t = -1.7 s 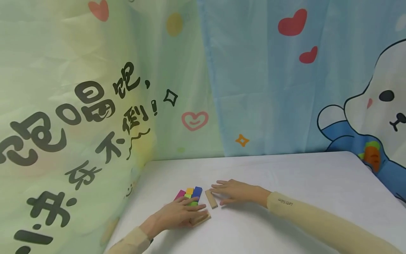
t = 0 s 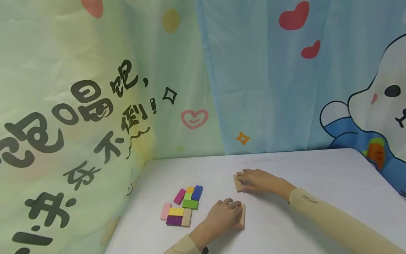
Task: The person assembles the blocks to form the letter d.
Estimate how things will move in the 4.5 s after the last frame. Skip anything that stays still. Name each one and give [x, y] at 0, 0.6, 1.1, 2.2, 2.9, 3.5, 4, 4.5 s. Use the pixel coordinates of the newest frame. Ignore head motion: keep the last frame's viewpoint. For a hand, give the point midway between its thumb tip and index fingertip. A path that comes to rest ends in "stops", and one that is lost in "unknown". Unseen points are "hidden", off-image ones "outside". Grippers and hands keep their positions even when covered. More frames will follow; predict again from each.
long plain wooden block: [239, 183] [247, 189] [249, 193] [254, 201] stops
long plain wooden block: [242, 217] [250, 214] [254, 215] [259, 223] stops
left hand: [246, 214] [253, 213] [257, 213] [264, 222] stops
right hand: [243, 181] [252, 187] [254, 191] [260, 201] [261, 205] [259, 207] stops

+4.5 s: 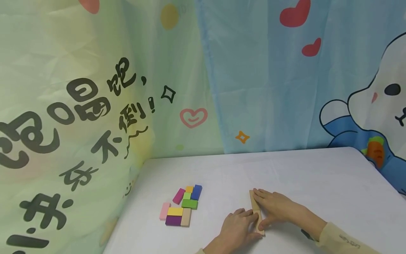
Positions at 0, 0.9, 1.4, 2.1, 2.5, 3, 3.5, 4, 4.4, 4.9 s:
blue block: [197, 192] [197, 192] [197, 192] [206, 184] [229, 175] [250, 178] [252, 183] stops
left hand: [264, 222] [251, 212] [202, 192] [211, 184] [233, 175] [253, 178] [255, 183] stops

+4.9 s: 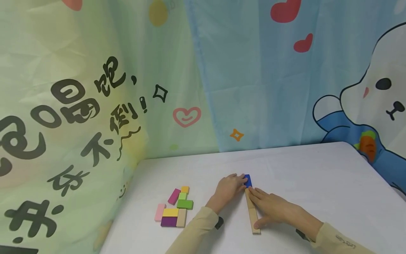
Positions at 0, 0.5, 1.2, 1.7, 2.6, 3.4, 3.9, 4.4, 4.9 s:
green rectangular block: [185, 204] [185, 204] [185, 204] [185, 204] [197, 201] [232, 171] [244, 168] stops
left hand: [250, 181] [250, 180] [249, 181] [215, 193] [206, 204] [234, 175] [246, 174] stops

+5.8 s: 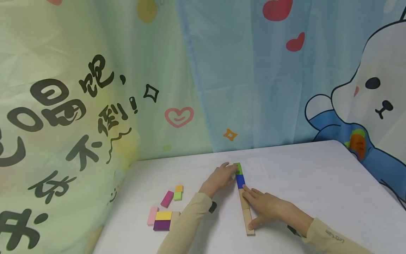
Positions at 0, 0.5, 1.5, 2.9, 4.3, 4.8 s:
magenta block: [167, 199] [167, 199] [168, 192] [218, 183] [231, 188] [231, 188]
left hand: [240, 173] [221, 172] [174, 195] [223, 190] [237, 196] [237, 197]

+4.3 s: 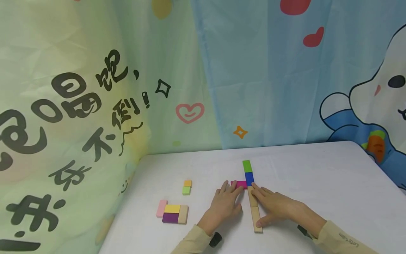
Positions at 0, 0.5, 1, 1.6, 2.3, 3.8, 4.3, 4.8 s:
short plain wooden block: [183, 214] [183, 214] [183, 214] [184, 213] [207, 200] [225, 191] stops
left hand: [245, 193] [245, 194] [245, 192] [188, 219] [211, 208] [233, 199] [233, 199] [211, 198]

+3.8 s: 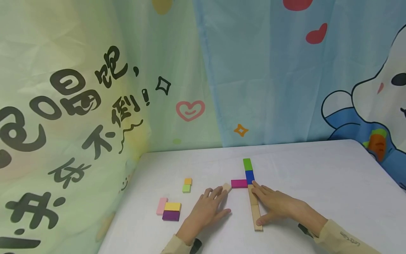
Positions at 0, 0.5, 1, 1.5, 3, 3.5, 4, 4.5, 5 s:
yellow block: [173, 206] [173, 206] [173, 206] [175, 206] [214, 203] stops
left hand: [233, 197] [233, 197] [211, 196] [185, 210] [227, 212] stops

